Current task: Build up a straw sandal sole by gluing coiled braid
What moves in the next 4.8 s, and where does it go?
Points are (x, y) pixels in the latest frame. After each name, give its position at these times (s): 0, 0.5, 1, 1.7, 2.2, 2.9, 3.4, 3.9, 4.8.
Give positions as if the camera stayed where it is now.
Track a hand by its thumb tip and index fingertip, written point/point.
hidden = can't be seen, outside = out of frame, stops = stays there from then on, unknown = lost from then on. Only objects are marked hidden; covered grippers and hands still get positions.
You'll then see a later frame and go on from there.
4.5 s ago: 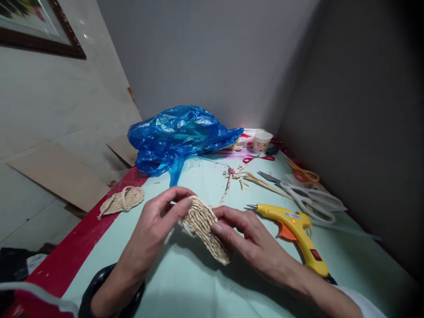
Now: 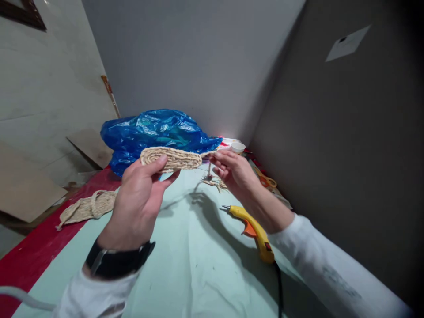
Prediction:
coiled straw sole with loose braid tail: (171, 160) (184, 89) (176, 162) (171, 186) (177, 193) (197, 191) (198, 189) (198, 191) (202, 187)

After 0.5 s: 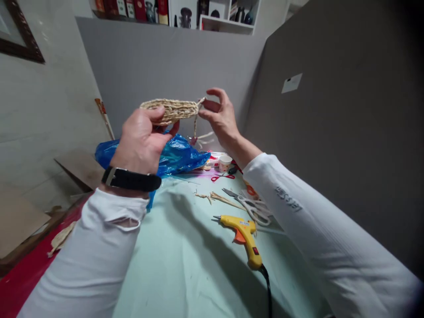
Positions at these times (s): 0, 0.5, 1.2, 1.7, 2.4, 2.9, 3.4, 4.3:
coiled straw sole with loose braid tail: (170, 110) (167, 171) (164, 194) (169, 199) (188, 196) (189, 195) (189, 196) (193, 193)
left hand: (167, 110)/(156, 98) (168, 169)/(162, 158) (164, 191)/(161, 181) (171, 191)/(167, 184) (175, 187)/(179, 191) (182, 194)/(185, 188) (184, 195)/(187, 185) (190, 200)/(187, 197)

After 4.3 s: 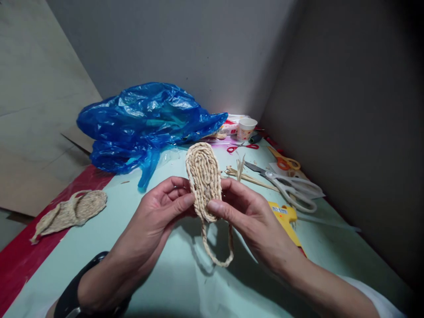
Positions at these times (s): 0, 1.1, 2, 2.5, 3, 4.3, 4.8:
coiled straw sole with loose braid tail: (204, 181) (202, 182) (200, 183) (196, 182) (182, 174) (200, 193) (212, 189)
left hand: (200, 193)/(196, 187) (209, 200)/(203, 191) (212, 197)/(197, 199) (203, 196)/(202, 201) (188, 186)/(184, 194) (198, 206)/(195, 208) (213, 203)/(210, 204)
right hand: (203, 207)/(205, 194) (206, 201)/(205, 195) (201, 203)/(206, 204) (201, 199)/(206, 204) (203, 217)/(206, 224) (223, 210)/(209, 214) (215, 214)/(213, 220)

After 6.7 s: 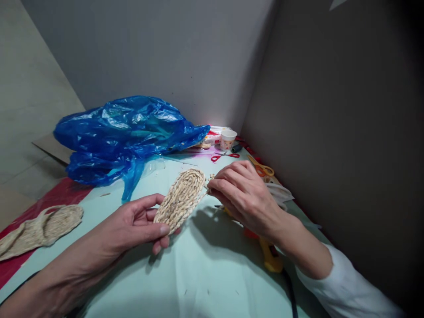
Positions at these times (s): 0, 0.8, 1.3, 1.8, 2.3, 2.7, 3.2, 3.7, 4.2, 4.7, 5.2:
coiled straw sole with loose braid tail: (180, 201) (182, 199) (184, 204) (187, 206) (189, 209) (189, 214) (192, 220) (197, 228) (197, 226) (194, 221) (195, 226)
pink binder clip: hidden hidden hidden hidden hidden hidden hidden (199, 177) (197, 181) (199, 176) (193, 186)
left hand: (180, 223)/(177, 210) (182, 225)/(173, 208) (184, 225)/(179, 214) (187, 226)/(183, 218) (190, 227)/(186, 222) (190, 236)/(188, 222) (191, 238)/(190, 231) (196, 248)/(197, 239) (193, 247)/(194, 241) (189, 244)/(193, 236) (186, 248)/(188, 247)
right hand: (211, 191)/(211, 189) (215, 187)/(210, 187) (213, 186)/(209, 187) (210, 188)/(207, 187) (211, 189)/(206, 186) (216, 186)/(209, 181) (217, 177)/(212, 175) (212, 189)/(206, 180) (210, 191)/(202, 181) (213, 190)/(203, 178) (208, 196)/(197, 186)

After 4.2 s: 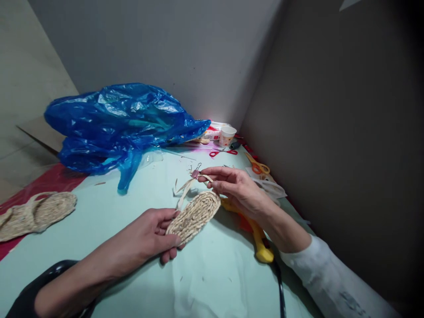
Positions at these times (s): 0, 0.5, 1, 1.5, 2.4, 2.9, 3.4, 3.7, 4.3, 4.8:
coiled straw sole with loose braid tail: (193, 218) (191, 213) (192, 218) (197, 216) (194, 212) (145, 168) (125, 182) (133, 198) (144, 195) (126, 208)
pink binder clip: (195, 174) (197, 170) (191, 180) (191, 187) (197, 174) (207, 189) stops
left hand: (188, 238)/(190, 232) (185, 235)/(189, 228) (182, 238)/(183, 238) (188, 231)/(186, 218) (186, 211)/(189, 216) (135, 177)/(137, 172) (127, 201)/(127, 192) (134, 223)/(130, 197) (99, 212)/(124, 196) (68, 195)/(71, 192)
right hand: (208, 185)/(200, 174) (211, 183)/(202, 171) (206, 189)/(195, 179) (207, 192)/(196, 186) (205, 180)/(199, 175) (307, 132)/(296, 139) (252, 215)/(238, 212) (158, 259)/(161, 231) (137, 235)/(148, 239) (139, 242)/(143, 252)

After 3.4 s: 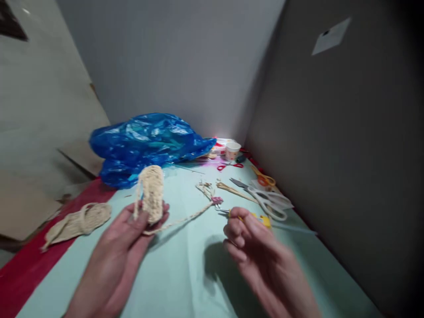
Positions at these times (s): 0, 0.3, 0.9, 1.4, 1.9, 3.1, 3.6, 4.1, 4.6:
coiled straw sole with loose braid tail: (152, 193) (160, 205) (168, 203) (157, 212) (150, 221) (170, 247) (164, 245) (166, 249) (168, 246)
left hand: (154, 208)/(152, 201) (163, 222)/(156, 205) (142, 214)/(152, 204) (121, 203)/(121, 201) (108, 195)/(125, 196) (167, 206)/(167, 213) (162, 204)/(164, 211) (167, 206)/(167, 214) (168, 209)/(170, 215)
right hand: (246, 217)/(237, 215) (180, 250)/(179, 232) (166, 231)/(171, 236) (168, 235)/(170, 243) (170, 234)/(171, 245) (178, 235)/(202, 256) (178, 229)/(175, 239) (193, 228)/(202, 240) (178, 231)/(181, 234)

